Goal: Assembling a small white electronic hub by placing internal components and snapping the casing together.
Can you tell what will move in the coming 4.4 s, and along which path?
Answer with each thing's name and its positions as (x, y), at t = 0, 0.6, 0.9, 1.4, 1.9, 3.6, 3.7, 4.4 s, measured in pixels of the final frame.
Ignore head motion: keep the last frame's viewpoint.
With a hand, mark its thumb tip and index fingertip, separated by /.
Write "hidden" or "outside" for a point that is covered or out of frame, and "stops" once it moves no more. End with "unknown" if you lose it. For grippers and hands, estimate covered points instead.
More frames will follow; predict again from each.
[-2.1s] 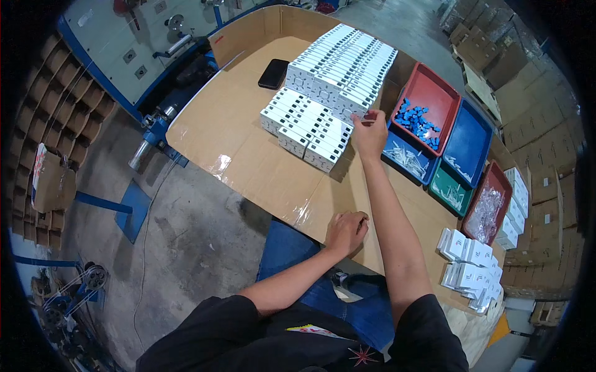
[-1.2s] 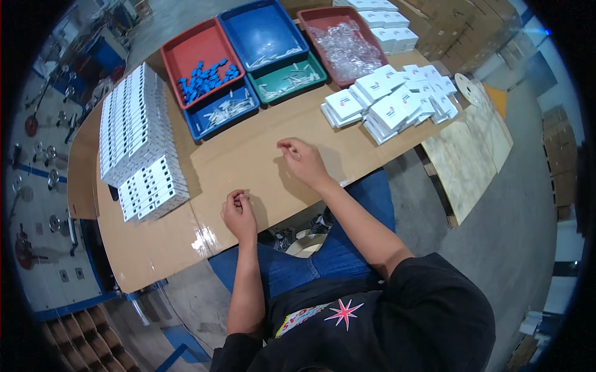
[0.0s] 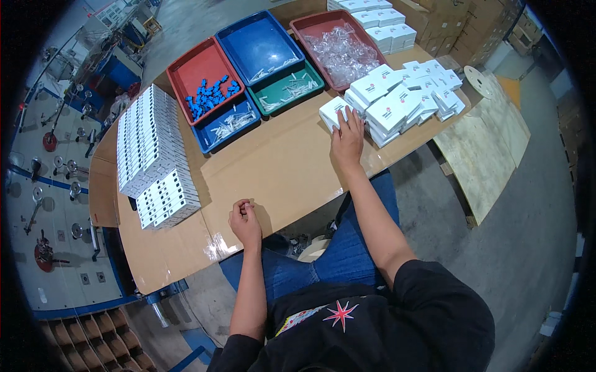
white square hub base with moulded interior: (333, 115) (276, 160) (248, 206) (255, 210) (257, 213) (254, 214) (253, 213) (246, 219)
white square hub cover: (335, 111) (278, 157) (249, 203) (257, 208) (259, 211) (256, 211) (255, 211) (248, 218)
left hand: (247, 204)/(247, 202) (262, 204)/(250, 193) (265, 206)/(238, 190) (273, 220)/(256, 190) (272, 218)/(262, 194) (260, 218)/(249, 192) (253, 217)/(246, 191) (241, 229)/(250, 194)
right hand: (335, 128)/(339, 112) (291, 168)/(289, 150) (272, 216)/(259, 195) (274, 209)/(264, 184) (275, 215)/(266, 189) (270, 217)/(265, 188) (270, 219)/(264, 186) (268, 226)/(262, 199)

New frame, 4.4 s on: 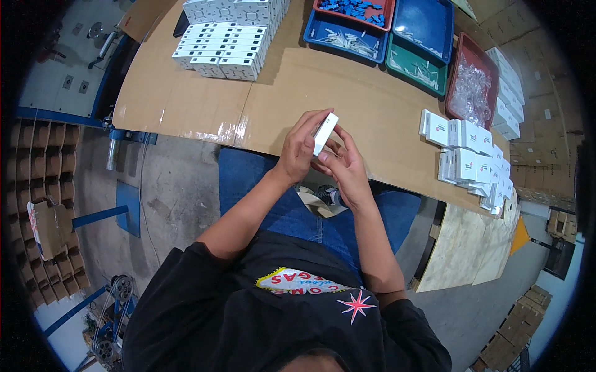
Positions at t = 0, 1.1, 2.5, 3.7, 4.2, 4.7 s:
left hand: (308, 138)/(330, 113) (307, 134)/(328, 123) (334, 142)/(344, 124) (326, 136)/(332, 125) (315, 134)/(328, 111) (313, 139)/(325, 111)
right hand: (320, 155)/(329, 125) (314, 160)/(327, 125) (332, 150)/(342, 125) (329, 159)/(341, 122) (323, 163)/(333, 126) (323, 155)/(329, 130)

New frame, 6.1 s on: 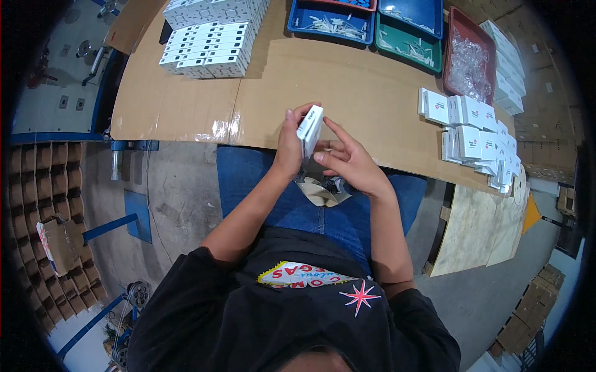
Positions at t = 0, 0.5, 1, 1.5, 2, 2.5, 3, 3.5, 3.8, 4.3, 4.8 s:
white square hub base with moulded interior: (308, 129) (319, 132) (322, 135) (317, 132) (318, 129) (319, 133) (323, 138) (309, 130) (307, 131) (315, 128) (323, 135)
white square hub cover: (313, 130) (326, 132) (327, 134) (323, 133) (323, 130) (323, 134) (328, 139) (314, 131) (313, 132) (318, 128) (327, 135)
left hand: (290, 111)/(317, 107) (297, 109)/(320, 109) (334, 144)/(324, 103) (316, 160)/(320, 103) (314, 133)/(319, 105) (315, 137)/(322, 118) (320, 145)/(324, 123) (298, 123)/(315, 114) (290, 106)/(312, 105) (299, 111)/(316, 110) (338, 156)/(329, 106)
right hand: (315, 160)/(323, 119) (318, 148)/(327, 116) (332, 136)/(328, 122) (324, 146)/(323, 121) (318, 152)/(322, 119) (315, 149)/(316, 124) (314, 152)/(309, 131) (319, 151)/(316, 126) (310, 158)/(331, 113) (313, 154)/(318, 123) (335, 132)/(334, 114)

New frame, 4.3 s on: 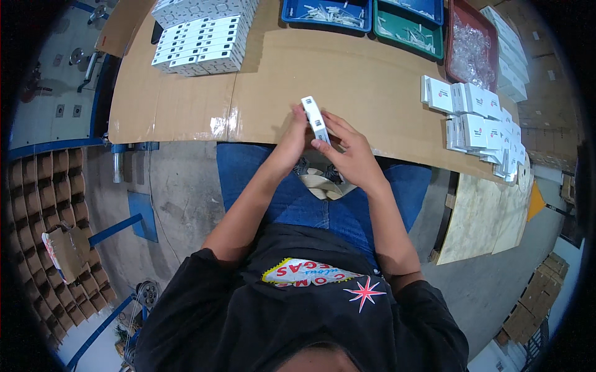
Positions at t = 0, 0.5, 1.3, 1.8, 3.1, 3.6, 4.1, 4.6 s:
white square hub base with moulded interior: (314, 121) (322, 128) (317, 141) (319, 149) (320, 123) (313, 126) stops
white square hub cover: (318, 120) (327, 128) (321, 142) (323, 150) (323, 123) (316, 128) stops
left hand: (296, 104)/(314, 102) (340, 149)/(328, 98) (335, 160)/(332, 116) (338, 170)/(333, 127) (314, 127)/(323, 94) (301, 130)/(316, 97) (304, 112)/(320, 93) (303, 128)/(317, 94)
right hand: (314, 148)/(317, 116) (334, 124)/(333, 105) (332, 131)/(327, 123) (332, 135)/(324, 126) (316, 158)/(328, 106) (316, 163)/(322, 108) (324, 151)/(334, 97) (315, 139)/(321, 110)

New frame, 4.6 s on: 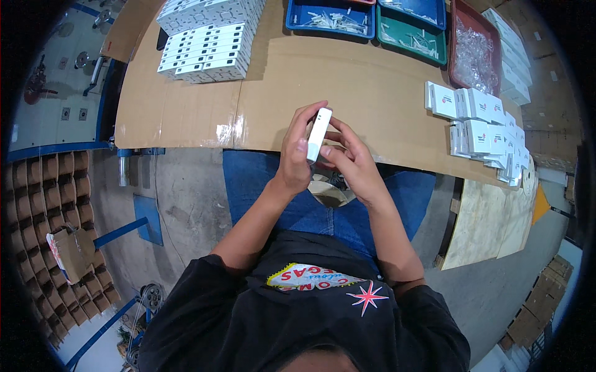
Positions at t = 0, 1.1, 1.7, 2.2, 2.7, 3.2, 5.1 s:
white square hub base with moulded interior: (318, 135) (324, 152) (315, 141) (316, 143) (315, 143) (313, 136) (328, 149)
white square hub cover: (321, 135) (328, 153) (319, 142) (321, 144) (319, 144) (318, 136) (332, 149)
left hand: (308, 138)/(322, 103) (328, 171)/(331, 125) (293, 153)/(319, 114) (304, 154)/(320, 122) (296, 145)/(317, 118) (290, 110)/(313, 100) (332, 176)/(326, 113)
right hand: (321, 148)/(326, 118) (337, 137)/(330, 131) (313, 166)/(321, 125) (306, 164)/(312, 127) (307, 164)/(312, 126) (314, 163)/(326, 117) (335, 169)/(338, 124)

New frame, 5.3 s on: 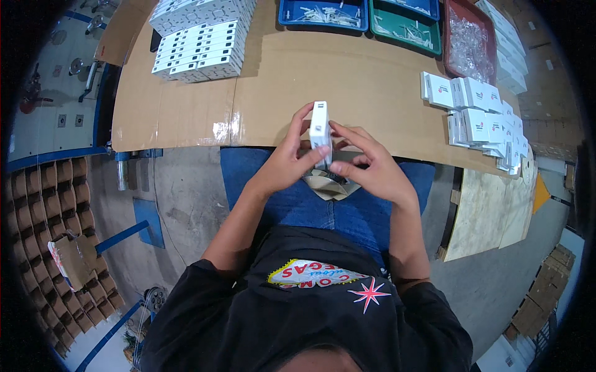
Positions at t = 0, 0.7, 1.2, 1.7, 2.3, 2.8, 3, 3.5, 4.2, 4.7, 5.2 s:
white square hub base with moulded interior: (319, 133) (312, 129) (315, 128) (302, 117) (312, 115) (317, 104) (322, 102) (333, 96) stops
white square hub cover: (323, 133) (318, 124) (323, 122) (365, 108) (373, 111) (373, 105) stops
left hand: (330, 153)/(317, 105) (292, 109)/(320, 99) (300, 108)/(320, 101) (273, 103)/(304, 90) (289, 99)/(297, 97) (321, 127)/(295, 88) (324, 124)/(301, 86) (335, 120)/(311, 80) (331, 128)/(301, 86) (331, 130)/(301, 88) unknown
right hand: (332, 167)/(334, 121) (322, 157)/(325, 126) (332, 143)/(328, 121) (384, 119)/(379, 104) (396, 116)/(391, 103) (376, 117)/(394, 101) (364, 122)/(389, 101) (363, 118)/(392, 102) (488, 72)/(487, 69) (474, 45)/(473, 41) (452, 21)/(454, 18)

